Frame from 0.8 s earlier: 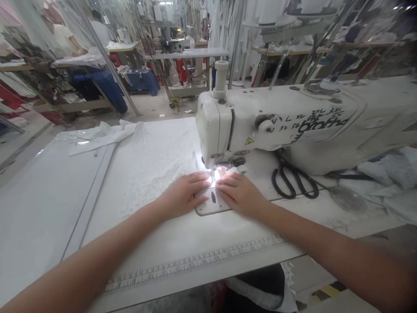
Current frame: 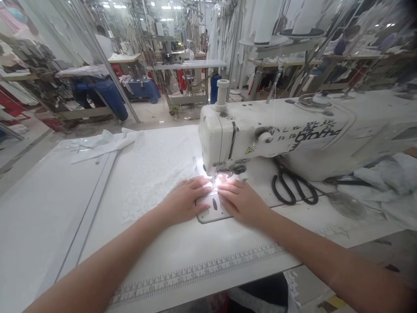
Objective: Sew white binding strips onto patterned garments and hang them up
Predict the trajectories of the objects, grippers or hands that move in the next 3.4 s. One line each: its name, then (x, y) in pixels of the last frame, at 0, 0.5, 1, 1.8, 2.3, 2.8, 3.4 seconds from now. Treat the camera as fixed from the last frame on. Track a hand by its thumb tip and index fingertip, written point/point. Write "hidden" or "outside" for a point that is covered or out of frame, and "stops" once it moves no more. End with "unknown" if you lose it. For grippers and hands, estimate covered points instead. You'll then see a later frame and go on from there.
pale leopard-print garment piece: (160, 170) (159, 171) (158, 208) (173, 259) (187, 246) (186, 249) (182, 249)
left hand: (209, 206)/(215, 191) (208, 204)/(215, 193) (155, 215)/(140, 220) (209, 218)/(207, 195) (216, 212)/(217, 192) stops
right hand: (224, 199)/(216, 193) (226, 199)/(219, 196) (232, 196)/(228, 186) (293, 189)/(283, 178) unknown

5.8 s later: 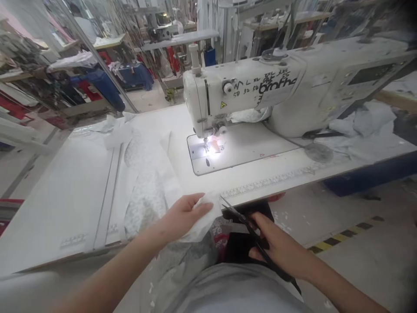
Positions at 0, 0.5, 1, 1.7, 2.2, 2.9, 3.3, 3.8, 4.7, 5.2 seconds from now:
pale leopard-print garment piece: (151, 191) (156, 215) (160, 211) (162, 211) (157, 190) (148, 196) (145, 214) (148, 231) outside (193, 296)
black scissors: (255, 235) (254, 258) (265, 253) (246, 251) (255, 209) (266, 160) stops
left hand: (214, 204)/(217, 208) (225, 231)/(231, 234) (217, 221)/(218, 227) (217, 222)/(216, 228) (198, 182)/(193, 172) (187, 190)/(196, 183) (216, 220)/(215, 216) (219, 226)/(219, 223) (205, 267)/(200, 255) (158, 279)/(158, 267)
right hand: (252, 248)/(250, 232) (251, 268)/(263, 264) (260, 263)/(271, 263) (239, 257)/(249, 260) unknown

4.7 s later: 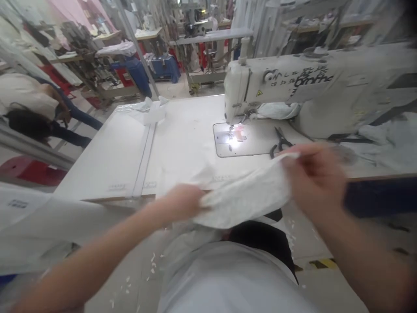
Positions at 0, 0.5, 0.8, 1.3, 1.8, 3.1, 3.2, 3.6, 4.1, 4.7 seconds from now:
pale leopard-print garment piece: (241, 198) (207, 244) (198, 243) stops
pale leopard-print garment piece: (182, 243) (182, 243) (194, 231) (177, 171) (194, 194) (184, 168) (184, 168) (184, 168) (184, 168) (199, 179)
white binding strip: hidden hidden hidden hidden hidden hidden (226, 190) (207, 196) (213, 188) (228, 173)
left hand: (221, 220)/(215, 214) (175, 230)/(175, 224) (182, 226)/(179, 229) (152, 130)/(150, 118) (207, 180)/(212, 165) unknown
right hand: (279, 164)/(277, 163) (226, 213)/(222, 216) (216, 220)/(214, 220) (213, 214)/(214, 206) (226, 212)/(222, 204) unknown

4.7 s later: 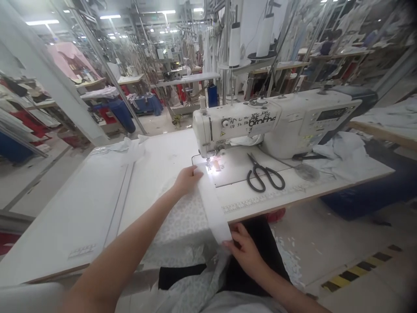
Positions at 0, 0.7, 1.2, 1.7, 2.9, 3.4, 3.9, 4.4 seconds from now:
pale leopard-print garment piece: (182, 222) (185, 222) (184, 221) (185, 224) (184, 214) (184, 208) stops
white binding strip: (212, 209) (212, 212) (212, 211) (214, 213) (217, 208) (215, 199) stops
left hand: (203, 174)/(199, 179) (203, 175)/(202, 180) (202, 175)/(203, 177) (211, 188)/(213, 178) (212, 192)/(213, 181) (207, 178)/(205, 167) (199, 188)/(196, 175) (197, 186)/(196, 173)

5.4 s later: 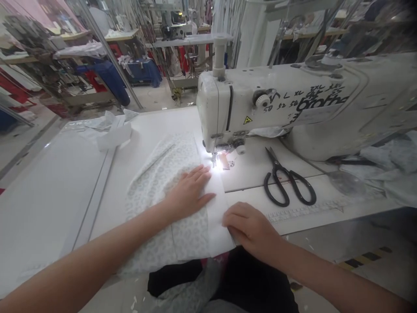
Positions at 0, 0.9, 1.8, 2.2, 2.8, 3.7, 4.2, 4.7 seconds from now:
pale leopard-print garment piece: (166, 200) (173, 195) (180, 202) (180, 203) (181, 203) (163, 195) (170, 176) (172, 163)
white binding strip: (217, 204) (218, 199) (227, 219) (227, 220) (229, 217) (220, 218) (212, 178) (207, 162)
left hand: (214, 194)/(214, 176) (205, 270)/(228, 254) (233, 295)/(243, 292) (238, 296)/(248, 294) (245, 295)/(253, 296) (217, 225)/(220, 203) (217, 210)/(224, 197) (212, 186)/(214, 174)
right hand: (230, 221)/(224, 232) (242, 262)/(234, 248) (250, 292)/(247, 299) (249, 292)/(246, 299) (257, 292)/(248, 287) (246, 274)/(237, 287) (232, 219)/(226, 228) (224, 185)/(221, 194)

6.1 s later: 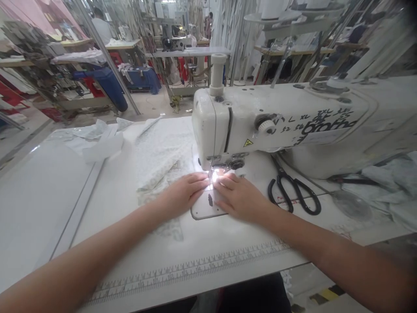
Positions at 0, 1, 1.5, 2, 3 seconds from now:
pale leopard-print garment piece: (166, 170) (158, 166) (120, 185) (67, 210) (108, 190)
right hand: (216, 201)/(213, 186) (224, 192)/(220, 187) (192, 218)/(182, 203) (159, 287)/(164, 236) (219, 210)/(213, 193)

